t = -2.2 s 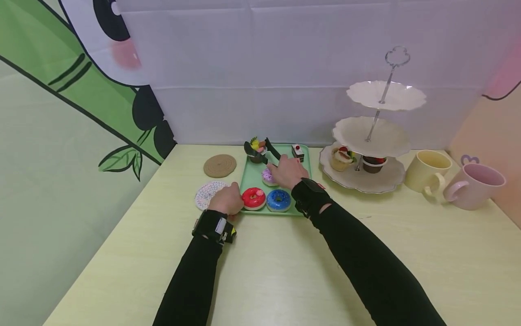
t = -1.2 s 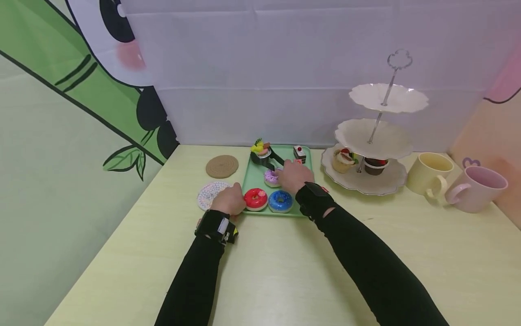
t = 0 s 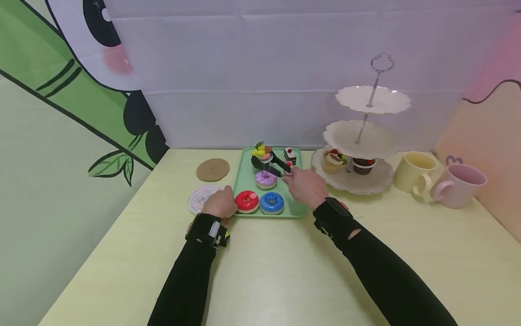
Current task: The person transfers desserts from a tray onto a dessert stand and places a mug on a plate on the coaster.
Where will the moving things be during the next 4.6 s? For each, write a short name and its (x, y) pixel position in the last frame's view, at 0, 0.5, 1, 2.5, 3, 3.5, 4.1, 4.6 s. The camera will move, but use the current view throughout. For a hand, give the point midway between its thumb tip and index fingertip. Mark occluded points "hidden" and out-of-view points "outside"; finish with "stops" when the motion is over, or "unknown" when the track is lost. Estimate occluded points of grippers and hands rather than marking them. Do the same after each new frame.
black-tipped serving tongs: (282, 169) (294, 175) (311, 178) (380, 179) (382, 182) (378, 181) (378, 182) (385, 180)
fruit-topped cupcake: (262, 155) (274, 155) (287, 159) (352, 168) (355, 171) stops
right hand: (279, 180) (295, 180) (311, 190) (382, 184) (382, 188) (378, 192) (378, 190) (390, 186)

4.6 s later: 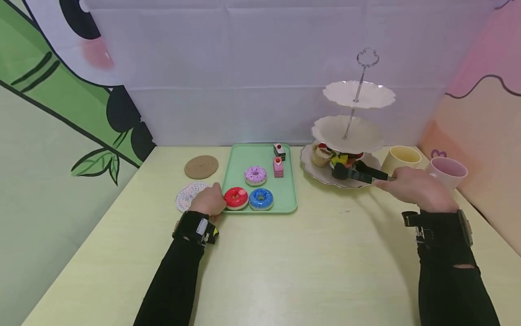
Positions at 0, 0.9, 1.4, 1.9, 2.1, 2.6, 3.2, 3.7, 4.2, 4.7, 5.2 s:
black-tipped serving tongs: (371, 175) (349, 175) (323, 180) (299, 189) (295, 195) (294, 199) (300, 197) (302, 196) (304, 193) (306, 183) (320, 165)
blue donut: (261, 199) (261, 199) (261, 199) (261, 199) (261, 199) (261, 199) (267, 192) (270, 187) (273, 186) (272, 173) (283, 148)
right hand: (376, 181) (348, 172) (325, 182) (302, 191) (298, 196) (296, 201) (302, 200) (304, 198) (305, 195) (309, 186) (325, 171)

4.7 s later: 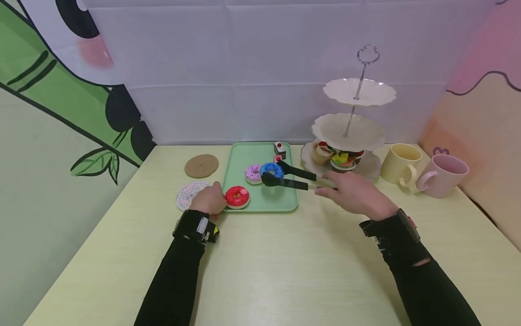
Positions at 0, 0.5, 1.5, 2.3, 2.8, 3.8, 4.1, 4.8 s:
black-tipped serving tongs: (307, 181) (321, 163) (382, 146) (392, 145) (386, 145) (385, 143) (389, 140) (387, 144)
blue donut: (272, 172) (284, 146) (346, 127) (366, 126) (364, 127) (360, 128) stops
right hand: (310, 184) (326, 169) (384, 153) (394, 152) (385, 152) (384, 149) (389, 148) (389, 151)

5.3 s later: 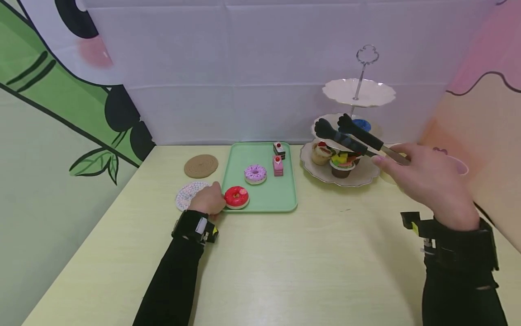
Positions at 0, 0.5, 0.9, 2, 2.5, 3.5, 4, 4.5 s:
black-tipped serving tongs: (370, 148) (319, 156) (295, 166) (283, 188) (278, 186) (285, 186) (293, 174) (313, 156)
purple sprinkled donut: (256, 174) (256, 174) (256, 174) (256, 174) (255, 174) (261, 177) (266, 163) (281, 139)
right hand: (373, 153) (320, 164) (295, 171) (283, 192) (277, 192) (286, 190) (294, 178) (313, 168)

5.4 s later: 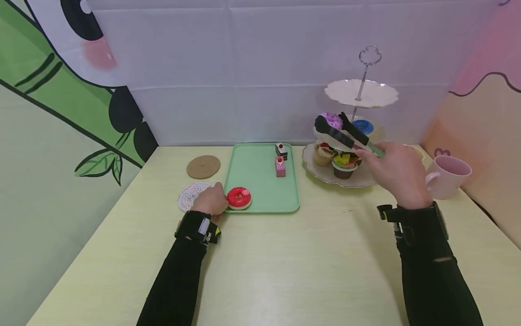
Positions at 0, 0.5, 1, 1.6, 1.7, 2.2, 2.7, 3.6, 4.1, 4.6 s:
purple sprinkled donut: (330, 122) (332, 127) (334, 129) (336, 128) (335, 127) (336, 129) (336, 130) (336, 128) (337, 132) (337, 132)
right hand: (354, 153) (353, 159) (351, 160) (352, 158) (352, 159) (351, 156) (348, 149) (355, 145) (357, 142) (355, 139)

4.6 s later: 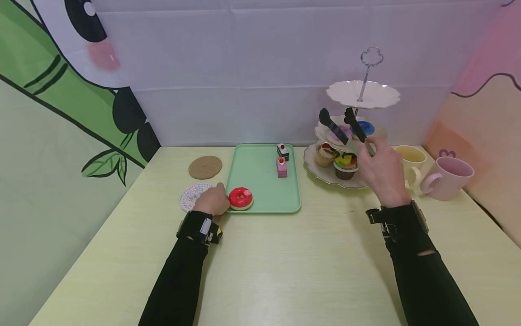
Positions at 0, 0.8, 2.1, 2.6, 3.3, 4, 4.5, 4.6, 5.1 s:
black-tipped serving tongs: (353, 139) (322, 150) (274, 196) (277, 200) (280, 198) (288, 193) (300, 178) (305, 174) (339, 155)
red donut: (240, 198) (240, 198) (240, 198) (240, 197) (246, 191) (254, 188) (265, 168) (269, 162) (303, 140)
right hand: (357, 140) (320, 155) (273, 196) (274, 200) (278, 199) (286, 194) (301, 179) (306, 175) (340, 160)

